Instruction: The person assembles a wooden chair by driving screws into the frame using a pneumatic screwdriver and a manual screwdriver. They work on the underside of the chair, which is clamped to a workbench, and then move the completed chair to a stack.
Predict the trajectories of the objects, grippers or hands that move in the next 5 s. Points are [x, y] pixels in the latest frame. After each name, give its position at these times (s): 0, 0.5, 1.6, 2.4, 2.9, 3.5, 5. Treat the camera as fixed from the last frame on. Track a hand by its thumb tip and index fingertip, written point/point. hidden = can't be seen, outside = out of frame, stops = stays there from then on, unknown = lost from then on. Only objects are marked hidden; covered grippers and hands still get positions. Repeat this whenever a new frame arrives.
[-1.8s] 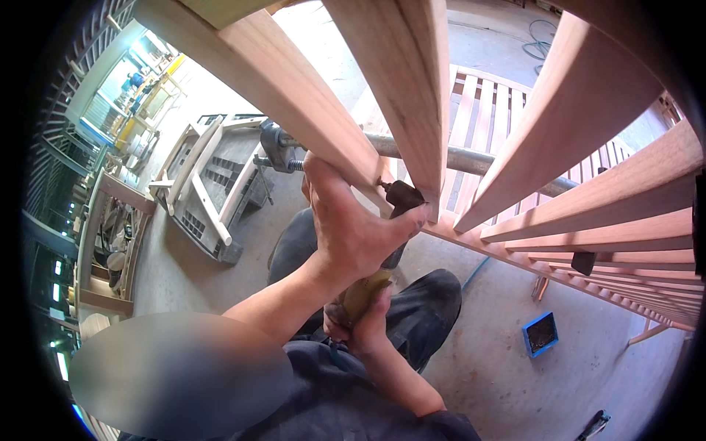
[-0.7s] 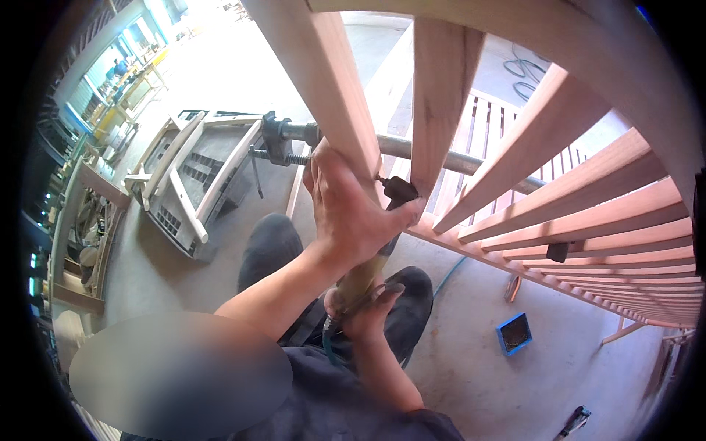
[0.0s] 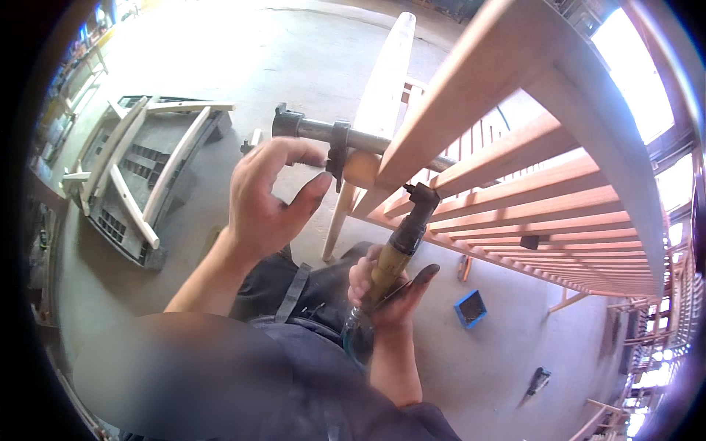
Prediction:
yellow pneumatic angle screwdriver: [398, 250] [404, 257] [392, 254] [381, 256] [387, 257] [386, 255] [408, 349]
left hand: [323, 176]/[317, 159] [403, 231]/[399, 188] [429, 220]/[426, 229] [431, 216]/[422, 227] [432, 219]/[424, 228] [435, 211]/[421, 225] [336, 187]/[296, 102]
right hand: [445, 269]/[372, 256] [449, 270]/[378, 271] [426, 278]/[358, 265] [410, 272]/[345, 282] [418, 268]/[354, 285] [410, 281]/[343, 272] [397, 353]/[402, 361]

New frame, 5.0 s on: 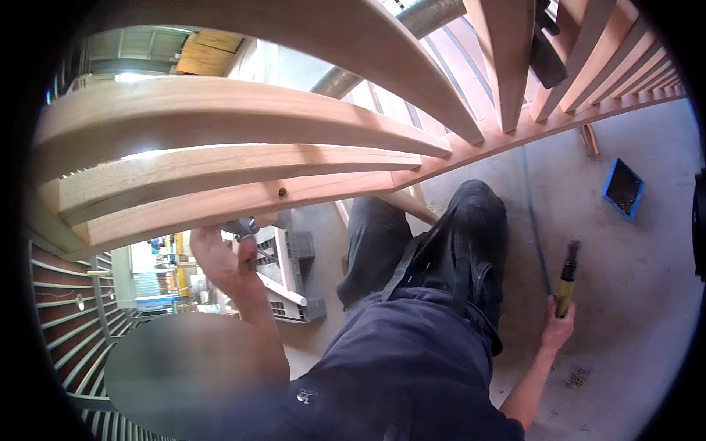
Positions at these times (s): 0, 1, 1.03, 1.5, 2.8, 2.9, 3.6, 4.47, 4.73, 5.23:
yellow pneumatic angle screwdriver: [566, 287] [570, 268] [570, 268] [569, 268] [569, 268] [570, 268] [569, 269] [572, 268] [573, 273] [579, 288]
left hand: [252, 242]/[204, 214] [276, 222]/[228, 189] [276, 222]/[228, 189] [277, 222]/[229, 192] [229, 216]/[204, 206] [219, 221]/[201, 205] [208, 228]/[199, 201] [190, 222]/[186, 213] [201, 201]/[197, 202] unknown
right hand: [551, 298]/[565, 303] [554, 287]/[572, 289] [554, 287]/[572, 290] [553, 289]/[570, 291] [553, 291]/[569, 294] [554, 290]/[570, 294] [554, 291]/[571, 293] [548, 290]/[564, 295] [548, 291]/[564, 295] [570, 311]/[584, 303]

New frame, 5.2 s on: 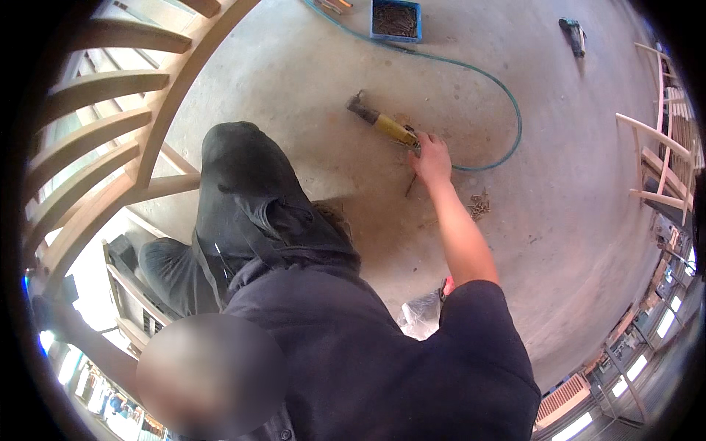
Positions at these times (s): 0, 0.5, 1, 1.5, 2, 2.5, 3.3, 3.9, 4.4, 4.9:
long metal screwdriver bit: [411, 184] [407, 179] [96, 209] [60, 225] [59, 234] [56, 229] [56, 218] [56, 220] [53, 227] [60, 215]
right hand: [408, 154]/[418, 139] [401, 182]/[407, 187] [104, 201]/[114, 185] [54, 234]/[67, 218] [54, 245]/[61, 231] [55, 236]/[65, 225] [47, 171]/[70, 185] [45, 179]/[65, 182] [44, 200]/[65, 189] [44, 198]/[69, 203]

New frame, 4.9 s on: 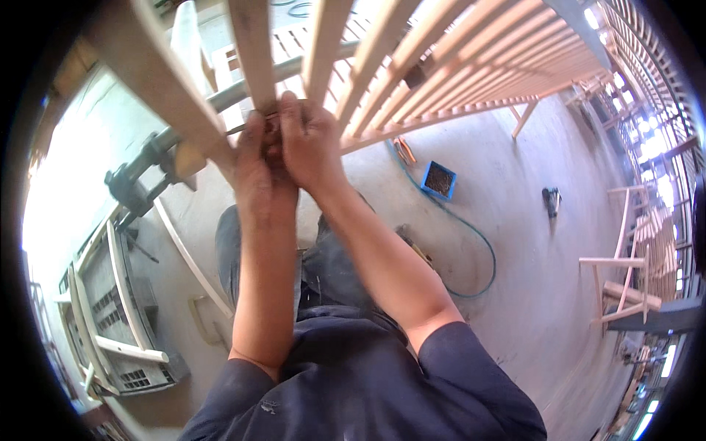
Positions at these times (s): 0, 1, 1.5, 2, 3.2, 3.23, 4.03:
long metal screwdriver bit: [265, 119] [254, 126] [255, 125] [255, 130] [275, 119] [278, 120] [284, 120]
orange-handled pliers: [404, 151] [404, 151] [398, 152] [404, 153] [56, 234] [54, 232] [51, 217]
left hand: [249, 121]/[262, 116] [233, 129]/[245, 128] [233, 129]/[245, 126] [246, 126]/[254, 132] [265, 117]/[259, 124] [267, 119]/[259, 123] [274, 123]/[262, 116]
right hand: [285, 96]/[274, 124] [403, 165]/[411, 160] [397, 162]/[405, 159] [421, 185]/[419, 187] [369, 230]/[349, 203] [365, 224]/[347, 198] [326, 184]/[330, 169]

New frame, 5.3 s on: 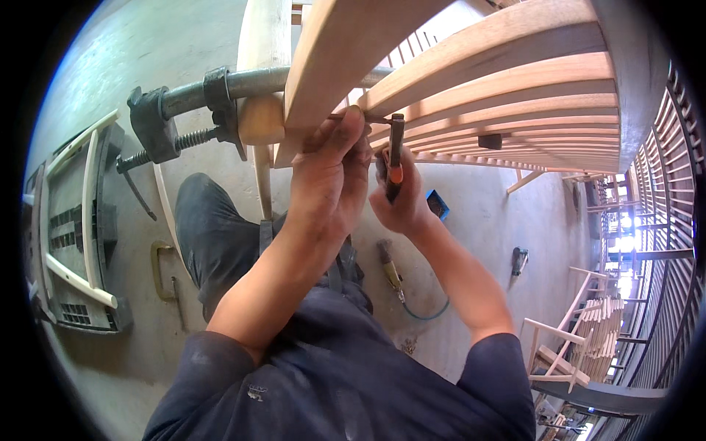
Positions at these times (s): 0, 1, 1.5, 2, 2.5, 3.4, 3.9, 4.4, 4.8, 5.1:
long metal screwdriver bit: [366, 118] [365, 118] [357, 113] [360, 117] [361, 117] [354, 110] [344, 110] [348, 114] stops
orange-handled pliers: [395, 168] [393, 170] [408, 184] [388, 162] [398, 184] [387, 164] [377, 175] [375, 207] hidden hidden
left hand: [352, 117]/[348, 115] [353, 114]/[354, 108] [348, 114]/[335, 106] [347, 115]/[347, 111] [347, 115]/[348, 109] [333, 108]/[336, 111] [331, 106]/[330, 106] [329, 113]/[335, 107] stops
right hand: [381, 186]/[381, 152] [373, 192]/[373, 164] [399, 229]/[375, 202] [369, 180]/[371, 150] [385, 222]/[376, 196] [376, 188]/[379, 156] [364, 218]/[359, 182] [363, 223]/[366, 204] [359, 235]/[362, 239] [399, 127]/[371, 159]

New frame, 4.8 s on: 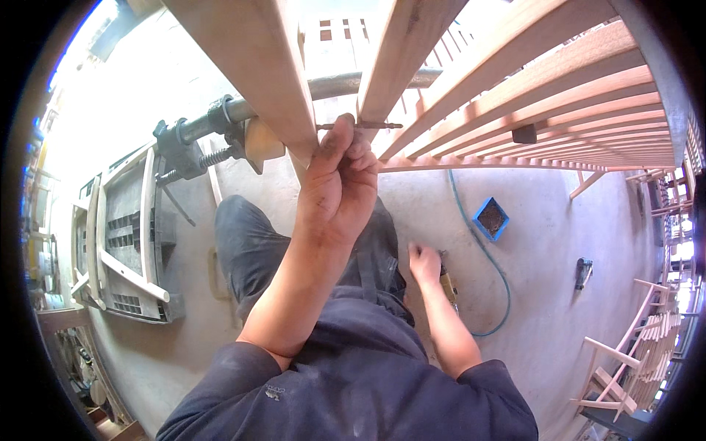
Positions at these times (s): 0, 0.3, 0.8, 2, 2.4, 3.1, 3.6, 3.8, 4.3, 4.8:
long metal screwdriver bit: [360, 126] [359, 124] [362, 126] [356, 126] [357, 128] [349, 129] [351, 131] [342, 132] [357, 131] [349, 133]
left hand: [332, 122]/[343, 119] [334, 122]/[344, 117] [344, 126]/[356, 126] [334, 125]/[344, 119] [332, 124]/[346, 122] [319, 125]/[338, 120] [312, 129]/[332, 120] [306, 132]/[327, 118] [310, 133]/[341, 120] [296, 131]/[329, 121]
right hand: [411, 245]/[415, 249] [418, 129]/[395, 165] [397, 115]/[384, 133] [387, 119]/[381, 137] [388, 131]/[383, 132] [381, 129]/[378, 136] [380, 135]/[380, 137] [369, 138]/[373, 146] [378, 141]/[380, 140] [368, 135]/[382, 133]

